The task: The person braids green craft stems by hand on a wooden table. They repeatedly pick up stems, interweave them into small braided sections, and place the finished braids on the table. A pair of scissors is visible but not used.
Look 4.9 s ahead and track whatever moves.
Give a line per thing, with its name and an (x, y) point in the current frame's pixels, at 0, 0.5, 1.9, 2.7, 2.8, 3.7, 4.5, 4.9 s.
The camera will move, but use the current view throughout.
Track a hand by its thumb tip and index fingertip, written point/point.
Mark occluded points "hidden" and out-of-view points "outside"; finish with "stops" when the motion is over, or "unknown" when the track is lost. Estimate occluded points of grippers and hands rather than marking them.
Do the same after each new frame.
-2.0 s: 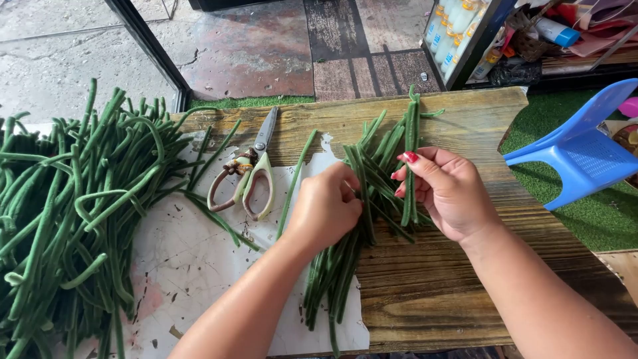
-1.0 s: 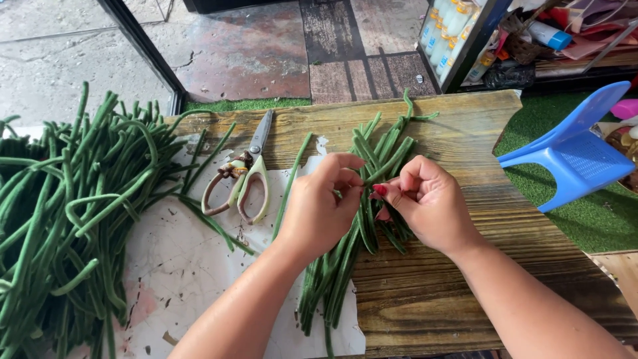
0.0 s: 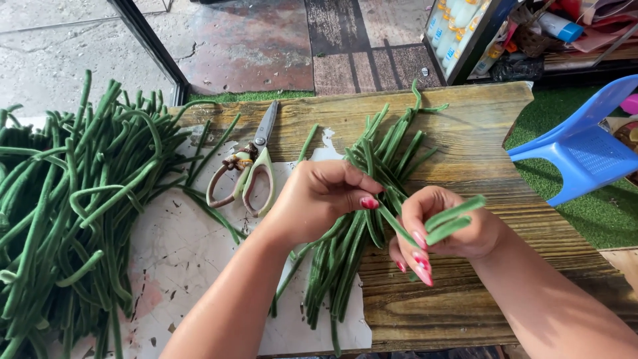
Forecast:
small bunch of green craft stems: (419, 231) (420, 254) (381, 199) (363, 188) (364, 186) (367, 211) (388, 192) (380, 176)
left hand: (380, 201)/(379, 192) (382, 230)/(392, 213) (347, 178)/(350, 171) (329, 156)/(337, 165) (328, 155)/(334, 160) (343, 216)/(346, 216) (377, 196)/(369, 198) (374, 176)/(373, 189)
right hand: (429, 253)/(426, 246) (433, 263)/(429, 263) (396, 200)/(376, 195) (375, 199)/(370, 200) (377, 193)/(372, 196) (377, 210)/(363, 214) (396, 198)/(391, 207) (389, 180)/(379, 178)

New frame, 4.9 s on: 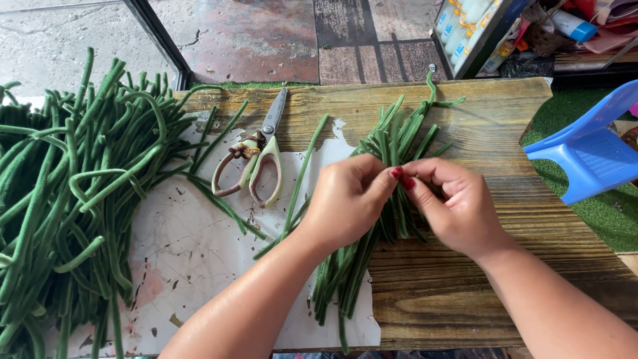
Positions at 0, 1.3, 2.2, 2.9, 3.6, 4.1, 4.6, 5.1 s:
small bunch of green craft stems: (395, 172) (393, 178) (391, 187) (388, 192) (382, 200) (386, 189) (377, 192) (378, 208)
left hand: (389, 171)/(387, 185) (403, 197)/(388, 143) (380, 198)/(384, 205) (378, 206)/(362, 219) (381, 217)/(371, 235) (385, 205)/(383, 216) (384, 206)/(382, 211) (380, 228)/(380, 226)
right hand: (404, 176)/(394, 173) (400, 178)/(403, 169) (399, 172)/(399, 185) (395, 178)/(396, 197) (387, 188)/(392, 205) (399, 175)/(402, 195) (390, 189)/(391, 193) (388, 209)/(397, 217)

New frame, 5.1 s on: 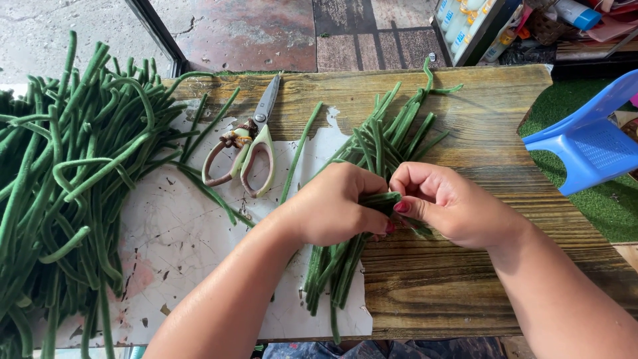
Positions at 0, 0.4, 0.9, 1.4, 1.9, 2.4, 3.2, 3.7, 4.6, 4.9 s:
small bunch of green craft stems: (382, 200) (374, 196) (383, 187) (397, 186) (402, 195) (414, 201) (430, 195) (426, 196) (399, 181) (397, 177)
left hand: (383, 221)/(384, 218) (370, 219)/(375, 215) (385, 198)/(370, 214) (421, 201)/(416, 216) (412, 225)/(384, 251) (420, 227)/(388, 258) (401, 214)/(394, 220) (401, 204)/(394, 210) (383, 179)/(371, 205) (388, 197)/(358, 211)
right hand: (391, 201)/(401, 209) (395, 200)/(389, 194) (392, 180)/(392, 179) (412, 181)/(415, 175) (416, 173)/(421, 188) (407, 182)/(443, 211) (414, 181)/(427, 212) (407, 184)/(443, 208) (417, 171)/(393, 159) (402, 174)/(396, 171)

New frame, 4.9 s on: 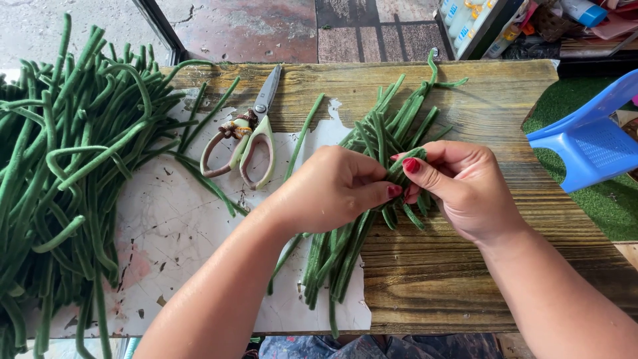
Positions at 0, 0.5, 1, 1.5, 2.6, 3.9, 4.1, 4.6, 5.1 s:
small bunch of green craft stems: (402, 170) (403, 171) (403, 171) (413, 191) (444, 172) (453, 171) (432, 183) (405, 225) (400, 228)
left hand: (392, 190)/(362, 203) (387, 185)/(353, 193) (414, 192)/(402, 215) (418, 222)/(410, 245) (424, 199)/(412, 160) (400, 176)/(412, 173) (391, 163)/(394, 163) (409, 194)/(403, 200) (417, 207)/(403, 199)
right hand: (407, 166)/(401, 163) (413, 156)/(407, 169) (414, 166)/(403, 159) (420, 186)/(425, 200) (431, 156)/(433, 189) (427, 156)/(419, 184) (403, 182)/(413, 214) (394, 237)/(398, 237) (384, 238)/(388, 244)

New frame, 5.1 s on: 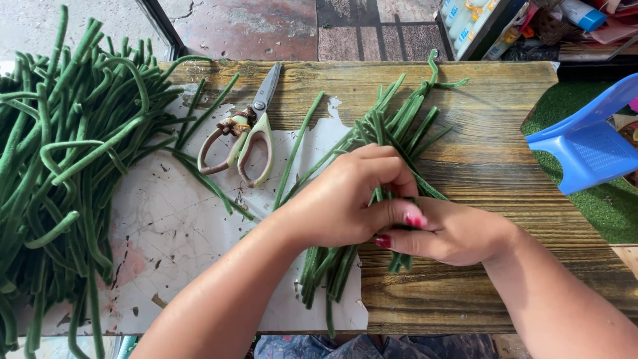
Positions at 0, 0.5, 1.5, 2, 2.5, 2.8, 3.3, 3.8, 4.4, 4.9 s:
small bunch of green craft stems: (401, 231) (435, 178) (462, 171) (467, 170) (471, 164) (470, 165) (464, 180) (467, 176) (477, 164) (461, 172)
left hand: (419, 211)/(404, 202) (407, 161)/(400, 164) (411, 179)/(418, 175) (403, 176)/(408, 158) (415, 176)/(408, 175) (412, 184)/(426, 165) (415, 189)/(418, 190) (405, 189)/(425, 181) (416, 184)/(417, 185) (410, 177)/(403, 186)
right hand: (384, 241)/(387, 247) (415, 174)/(400, 186) (432, 160)/(423, 189) (443, 162)/(424, 171) (448, 153)/(446, 183) (448, 155)/(456, 196) (441, 179)/(461, 205) (443, 173)/(459, 210) (460, 152)/(462, 195) (429, 160)/(438, 198)

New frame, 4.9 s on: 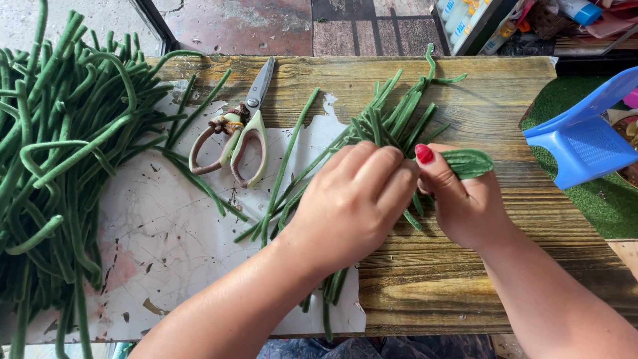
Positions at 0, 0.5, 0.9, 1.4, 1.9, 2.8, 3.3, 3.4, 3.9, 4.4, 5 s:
small bunch of green craft stems: (457, 165) (448, 176) (457, 166) (454, 185) (449, 169) (454, 166) (446, 179) (446, 183) (473, 185) (435, 149) (386, 180)
left hand: (405, 170)/(399, 179) (397, 172)/(396, 182) (408, 160)/(404, 161) (415, 201)/(402, 211) (408, 197)/(400, 185) (411, 183)/(419, 177) (407, 187)/(402, 190) (404, 200)/(402, 209) (426, 212)/(426, 226) (414, 182)/(417, 195) (396, 151)/(367, 182)
right hand: (425, 153)/(434, 192) (418, 172)/(431, 210) (430, 158)/(437, 195) (421, 179)/(445, 211) (417, 161)/(419, 194) (423, 159)/(411, 185) (417, 175)/(408, 212) (414, 183)/(421, 217) (438, 179)/(424, 211) (416, 172)/(394, 171) (377, 203)/(394, 222)

